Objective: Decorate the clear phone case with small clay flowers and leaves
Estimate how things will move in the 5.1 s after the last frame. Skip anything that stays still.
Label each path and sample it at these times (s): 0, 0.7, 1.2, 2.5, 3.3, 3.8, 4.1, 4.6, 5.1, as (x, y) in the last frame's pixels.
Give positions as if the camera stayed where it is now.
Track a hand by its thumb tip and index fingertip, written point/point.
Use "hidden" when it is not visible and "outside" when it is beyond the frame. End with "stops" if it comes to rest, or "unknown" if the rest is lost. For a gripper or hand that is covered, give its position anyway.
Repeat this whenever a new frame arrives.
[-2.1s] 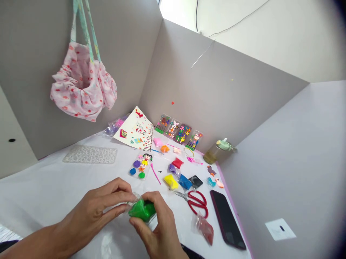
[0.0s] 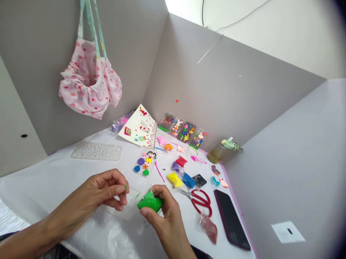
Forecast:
bag of green clay: (150, 202) (149, 202) (150, 201) (149, 201) (148, 202) (147, 203) (145, 205) (144, 206) (143, 206)
small green clay piece: (125, 188) (112, 189) hidden hidden (113, 173) (118, 178) (121, 182) (121, 190) (124, 187)
left hand: (132, 184)/(124, 192) (123, 169)/(121, 187) (125, 182)/(118, 185) (119, 177)/(119, 175) (117, 172)/(118, 174) (123, 181)/(118, 186) (125, 181)/(127, 180) (122, 187)/(119, 198) (126, 191)/(121, 204)
right hand: (140, 211)/(148, 198) (141, 209)/(147, 198) (141, 208)/(149, 198) (140, 207)/(146, 198) (139, 207)/(146, 199) (138, 210)/(144, 201) (137, 212)/(142, 201) (134, 214)/(141, 202) (134, 215)/(140, 203)

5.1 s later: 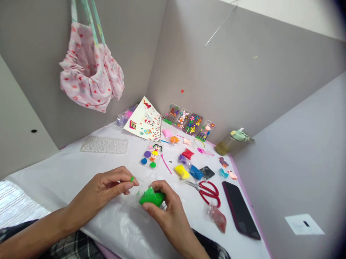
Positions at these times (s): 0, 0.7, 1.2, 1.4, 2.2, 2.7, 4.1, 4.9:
bag of green clay: (151, 197) (150, 198) (148, 201) (147, 203) (143, 209) (148, 204) (150, 201) (149, 201)
small green clay piece: (132, 179) (133, 183) (133, 194) (132, 197) hidden hidden hidden hidden
left hand: (134, 183)/(130, 195) (131, 183)/(130, 194) (131, 192)/(121, 205) (132, 194)/(120, 207) (131, 207)/(114, 215) (131, 204)/(113, 214) (128, 174)/(127, 173) (127, 178)/(125, 176)
right hand: (143, 205)/(148, 194) (141, 207)/(147, 195) (139, 210)/(145, 197) (137, 213)/(144, 199) (130, 221)/(137, 206) (135, 215)/(144, 199) (136, 209)/(148, 197) (136, 210)/(147, 198)

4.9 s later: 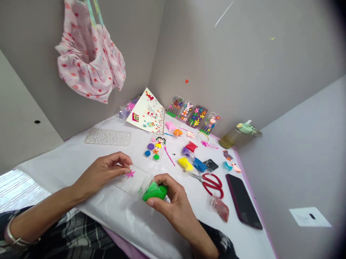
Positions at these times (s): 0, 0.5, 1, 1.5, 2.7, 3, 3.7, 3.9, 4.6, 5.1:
left hand: (131, 169)/(129, 168) (130, 170)/(134, 169) (130, 170)/(136, 164) (127, 171)/(136, 168) (124, 171)/(135, 168) (121, 168)/(134, 167) (136, 182)/(140, 185) (136, 182)/(143, 185) (138, 183)/(142, 188) (132, 170)/(129, 179)

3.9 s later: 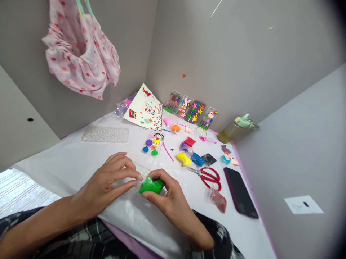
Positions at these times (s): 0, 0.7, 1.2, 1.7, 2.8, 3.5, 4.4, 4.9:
bag of green clay: (151, 186) (150, 187) (151, 186) (151, 187) (157, 178) (155, 180) (153, 182) (154, 182)
left hand: (134, 177)/(141, 180) (135, 178)/(140, 183) (129, 165)/(127, 174) (135, 178)/(130, 184) (128, 162)/(123, 172) (128, 165)/(131, 167) stops
right hand: (141, 195)/(147, 184) (139, 195)/(146, 185) (140, 195)/(147, 182) (140, 196)/(148, 183) (147, 184)/(156, 176) (145, 188)/(154, 177) (143, 190)/(152, 179) (142, 189)/(151, 179)

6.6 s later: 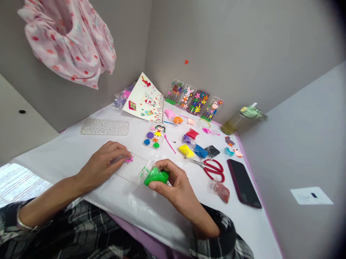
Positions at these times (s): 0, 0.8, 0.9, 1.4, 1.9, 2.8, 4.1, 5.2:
bag of green clay: (155, 176) (155, 176) (155, 176) (155, 176) (155, 175) (167, 161) (166, 151) (178, 146)
left hand: (126, 158)/(130, 159) (122, 156)/(129, 159) (122, 156)/(130, 159) (121, 155)/(130, 157) (127, 157)/(127, 156) (159, 154)/(161, 152) (159, 134)/(159, 137) (157, 137)/(169, 130)
right hand: (142, 184)/(152, 172) (143, 184)/(152, 173) (144, 183)/(152, 173) (144, 184)/(152, 174) (144, 181)/(153, 170) (157, 168)/(165, 159) (157, 158)/(163, 145) (170, 148)/(181, 135)

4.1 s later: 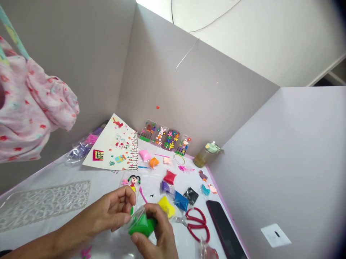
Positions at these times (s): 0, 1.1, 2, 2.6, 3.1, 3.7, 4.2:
bag of green clay: (142, 224) (156, 214) (151, 218) (136, 238) (136, 236) (134, 238) (143, 231)
left hand: (132, 214)/(132, 209) (129, 212)/(145, 200) (125, 188)/(132, 185) (134, 219)/(131, 228) (135, 220)/(131, 226) (135, 220)/(132, 227) (130, 206)/(132, 202)
right hand: (130, 241)/(138, 214) (147, 219)/(158, 194) (145, 221)/(151, 204) (135, 227)/(134, 231) (140, 223)/(138, 228) (141, 225)/(138, 233) (154, 212)/(151, 220)

